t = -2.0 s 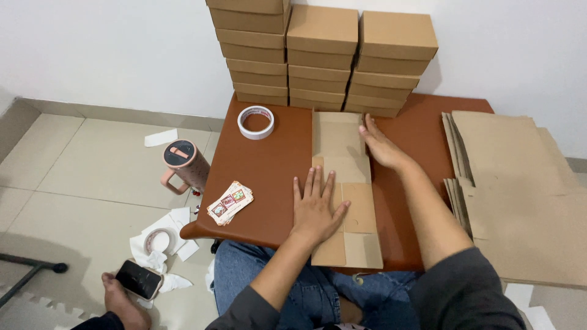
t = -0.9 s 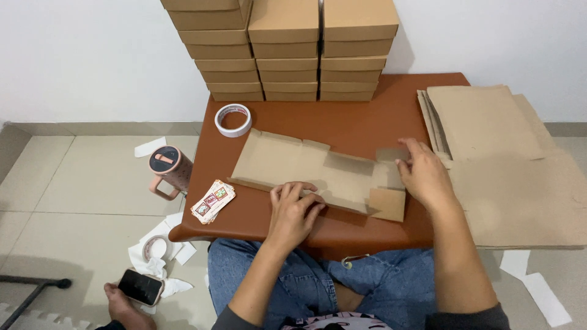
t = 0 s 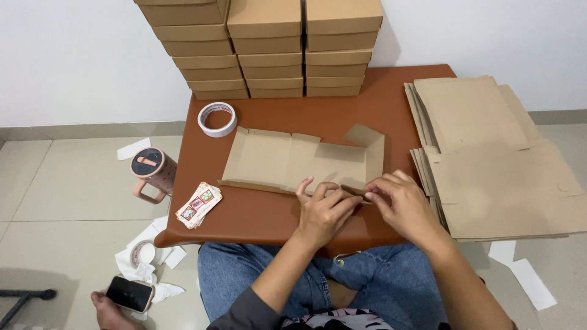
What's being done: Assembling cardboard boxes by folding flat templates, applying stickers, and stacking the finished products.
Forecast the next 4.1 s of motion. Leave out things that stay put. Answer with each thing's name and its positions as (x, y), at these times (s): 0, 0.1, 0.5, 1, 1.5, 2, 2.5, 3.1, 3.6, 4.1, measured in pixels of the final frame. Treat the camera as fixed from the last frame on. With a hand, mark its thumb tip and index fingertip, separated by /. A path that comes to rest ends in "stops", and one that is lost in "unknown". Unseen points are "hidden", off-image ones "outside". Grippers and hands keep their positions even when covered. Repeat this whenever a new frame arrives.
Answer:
brown cardboard folding box: (305, 165) (305, 164) (305, 163) (305, 167) (305, 171) (304, 169) (325, 162) stops
left hand: (355, 198)/(357, 200) (356, 199)/(358, 205) (359, 202)/(354, 213) (365, 205)/(355, 218) (362, 201)/(354, 211) (359, 208)/(363, 190) (343, 205)/(347, 215) (314, 238)/(310, 222) (297, 220)/(298, 219) (289, 212)/(289, 209)
right hand: (373, 197)/(368, 194) (372, 197)/(367, 195) (376, 198)/(373, 202) (374, 197)/(373, 203) (376, 196)/(371, 199) (374, 195)/(374, 200) (407, 182)/(402, 182) (335, 227)/(332, 221) (321, 202)/(313, 200) (331, 219)/(326, 223)

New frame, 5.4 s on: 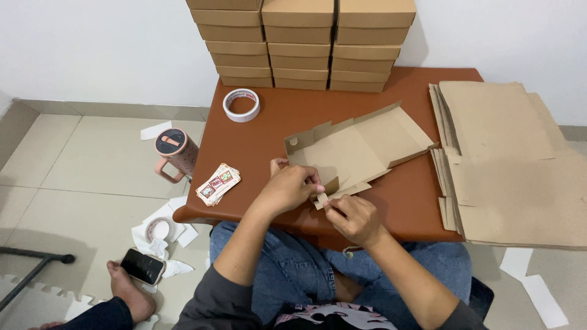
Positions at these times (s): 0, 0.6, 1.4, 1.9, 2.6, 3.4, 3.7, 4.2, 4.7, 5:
brown cardboard folding box: (355, 153) (355, 151) (357, 154) (355, 149) (343, 152) (344, 149) (345, 148) (345, 153) stops
left hand: (320, 189)/(315, 191) (319, 190)/(317, 190) (326, 204)/(326, 197) (318, 202)/(314, 197) (306, 196)/(306, 189) (328, 184)/(330, 192) (337, 184)/(335, 196) (340, 192)/(336, 201) stops
right hand: (328, 202)/(332, 210) (328, 202)/(334, 209) (336, 199)/(336, 205) (320, 190)/(324, 196) (372, 184)/(367, 180) (344, 180)/(345, 182) (345, 179)/(345, 181) (342, 182)/(346, 184) stops

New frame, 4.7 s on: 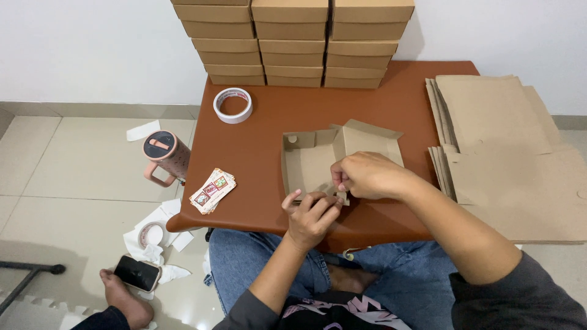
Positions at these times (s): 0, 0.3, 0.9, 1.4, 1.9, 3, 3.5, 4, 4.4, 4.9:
brown cardboard folding box: (343, 159) (345, 160) (355, 159) (356, 167) (359, 197) (352, 177) (351, 175) (345, 174) stops
left hand: (340, 199)/(336, 209) (340, 196)/(335, 208) (345, 200)/(341, 192) (344, 202)/(342, 192) (313, 214)/(338, 206) (355, 216)/(356, 199) (333, 206)/(333, 205) (333, 199)/(331, 205) (327, 201)/(326, 204) (327, 198)/(325, 196)
right hand: (343, 189)/(344, 191) (345, 190)/(346, 192) (354, 191)/(350, 188) (353, 183)/(348, 190) (402, 191)/(393, 198) (368, 225)/(367, 205) (373, 213)/(362, 201) (358, 207)/(354, 204) (359, 209)/(357, 207) (362, 206)/(360, 205)

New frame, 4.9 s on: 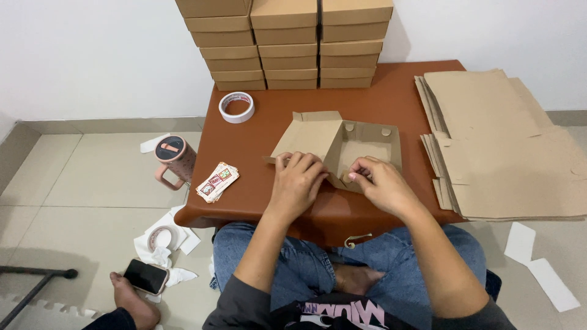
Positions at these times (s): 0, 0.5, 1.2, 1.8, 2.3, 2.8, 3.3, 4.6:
left hand: (324, 175)/(321, 173) (310, 174)/(307, 172) (336, 175)/(334, 174) (335, 169)/(333, 165) (338, 169)/(333, 167) (327, 190)/(329, 170) (331, 184)/(332, 173) (297, 205)/(296, 200)
right hand: (356, 180)/(355, 180) (354, 193)/(352, 193) (350, 185)/(349, 187) (340, 184)/(343, 190) (340, 182)/(343, 190) (345, 186)/(343, 182) (342, 174)/(340, 167) (363, 177)/(357, 164)

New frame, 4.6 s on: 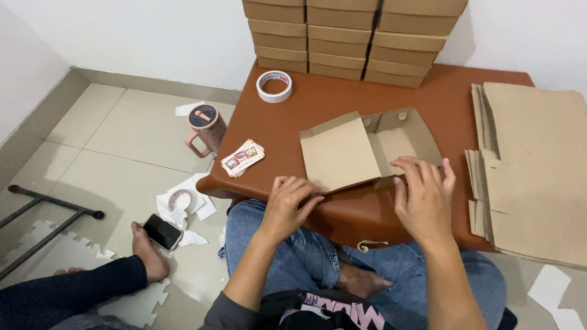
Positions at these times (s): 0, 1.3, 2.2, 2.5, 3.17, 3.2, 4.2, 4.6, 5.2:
brown cardboard folding box: (370, 151) (366, 156) (364, 156) (366, 152) (367, 150) (366, 151) (367, 153) (386, 171) (388, 152)
left hand: (323, 198)/(322, 193) (320, 191)/(316, 189) (327, 192)/(325, 189) (330, 202)/(327, 190) (330, 199)/(323, 197) (330, 198)/(323, 196) (342, 212)/(344, 197) (332, 208)/(339, 205) (409, 205)/(408, 202)
right hand: (398, 181)/(394, 167) (331, 195)/(330, 203) (335, 192)/(334, 199) (338, 197)/(334, 200) (334, 195)/(331, 189) (334, 196)/(332, 189) (353, 203)/(353, 207) (438, 216)/(431, 226) (428, 213)/(426, 211)

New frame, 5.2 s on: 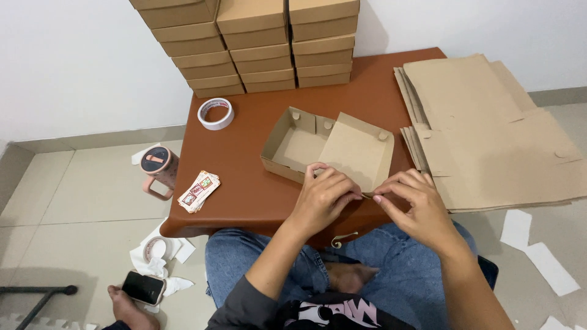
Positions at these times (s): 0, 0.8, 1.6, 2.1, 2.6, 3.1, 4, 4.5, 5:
brown cardboard folding box: (328, 152) (329, 153) (328, 152) (330, 152) (322, 154) (318, 154) (319, 151) (316, 138) (313, 139)
left hand: (359, 196)/(356, 193) (363, 195)/(360, 204) (362, 197)/(355, 204) (358, 204)/(366, 187) (361, 203)/(358, 192) (359, 189)/(359, 174) (331, 192)/(336, 179) (292, 188)/(293, 168) (240, 190)/(219, 165)
right hand: (379, 199)/(377, 197) (376, 196)/(376, 196) (374, 194)/(371, 200) (379, 194)/(377, 199) (377, 189)/(371, 194) (374, 198)/(371, 192) (346, 186)/(343, 158) (346, 189)/(344, 165) (319, 195)/(325, 176)

